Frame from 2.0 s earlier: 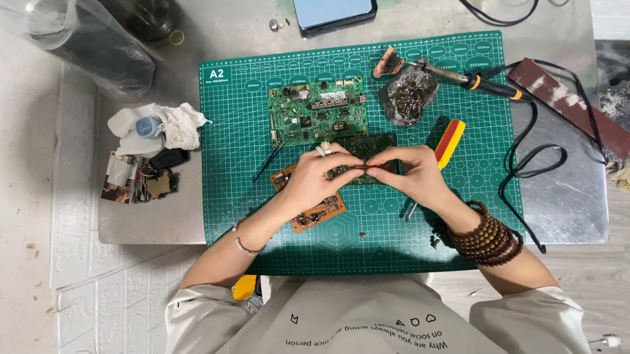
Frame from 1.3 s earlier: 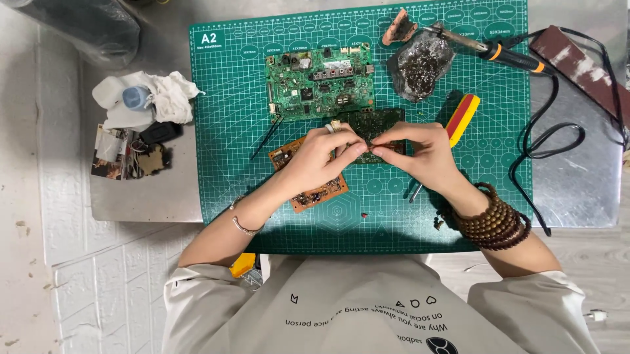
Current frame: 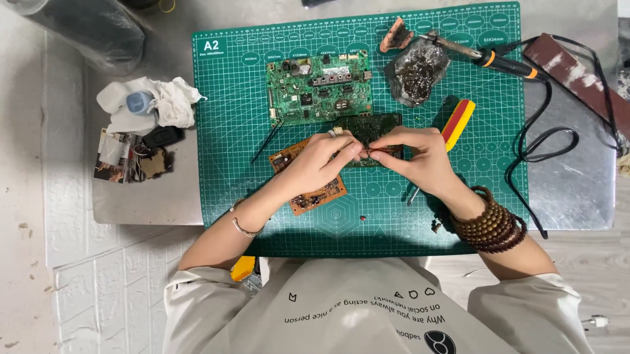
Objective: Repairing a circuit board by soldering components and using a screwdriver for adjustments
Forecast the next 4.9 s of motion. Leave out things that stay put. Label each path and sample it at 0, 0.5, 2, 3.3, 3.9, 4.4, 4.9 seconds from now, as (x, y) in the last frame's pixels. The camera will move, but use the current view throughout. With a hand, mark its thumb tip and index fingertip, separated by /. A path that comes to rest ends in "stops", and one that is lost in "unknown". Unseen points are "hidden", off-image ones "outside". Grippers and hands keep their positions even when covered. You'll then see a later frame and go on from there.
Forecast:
left hand: (358, 148)/(365, 159) (359, 149)/(366, 145) (360, 148)/(364, 163) (361, 148)/(368, 147) (358, 152)/(364, 147) (358, 154)/(364, 147) (362, 151)/(365, 162)

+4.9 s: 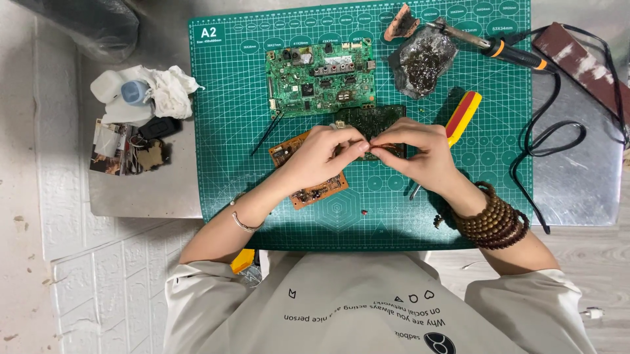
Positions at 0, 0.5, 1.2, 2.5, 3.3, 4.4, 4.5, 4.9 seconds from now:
left hand: (365, 145)/(368, 155) (361, 149)/(371, 141) (365, 146)/(371, 148) (364, 149)/(371, 142) (366, 147)/(370, 154) (368, 150)/(370, 157) (367, 149)/(371, 150) (366, 149)/(372, 142)

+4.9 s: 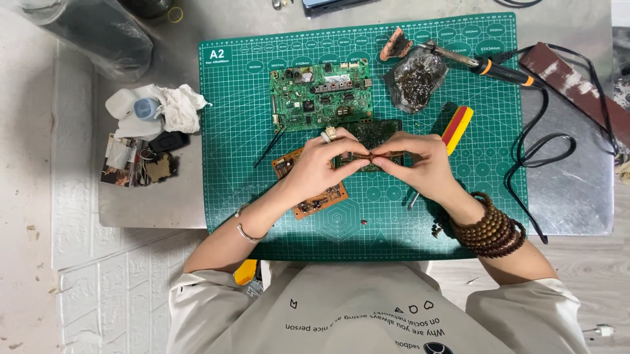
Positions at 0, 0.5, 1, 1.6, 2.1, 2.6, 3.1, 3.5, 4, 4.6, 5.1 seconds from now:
left hand: (364, 160)/(369, 153) (365, 160)/(368, 167) (362, 162)/(369, 154) (365, 159)/(367, 168) (363, 159)/(370, 154) (364, 161)/(368, 168) (363, 160)/(369, 155) (365, 162)/(370, 162) (365, 159)/(370, 159) (363, 161)/(369, 154) (365, 161)/(370, 163)

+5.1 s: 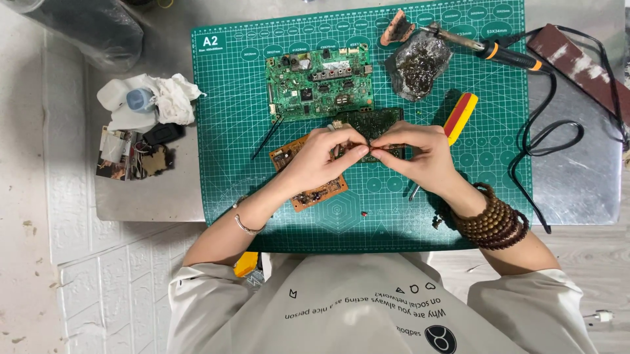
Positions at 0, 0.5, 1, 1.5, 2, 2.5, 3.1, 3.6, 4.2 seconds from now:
left hand: (366, 151)/(370, 153) (362, 146)/(368, 141) (364, 149)/(368, 157) (363, 151)/(368, 143) (364, 148)/(367, 154) (364, 150)/(368, 142) (364, 152)/(371, 150) (361, 152)/(366, 144) (364, 150)/(370, 150)

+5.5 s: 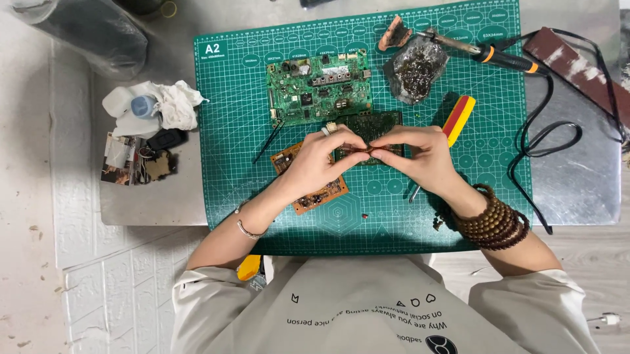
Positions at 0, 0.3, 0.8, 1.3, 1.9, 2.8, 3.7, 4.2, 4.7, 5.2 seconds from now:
left hand: (362, 156)/(366, 150) (361, 155)/(364, 147) (363, 152)/(369, 152) (362, 153)/(367, 147) (364, 154)/(368, 164) (365, 155)/(369, 151) (362, 153)/(368, 146) (362, 151)/(365, 160) (362, 152)/(366, 146) (363, 150)/(368, 156)

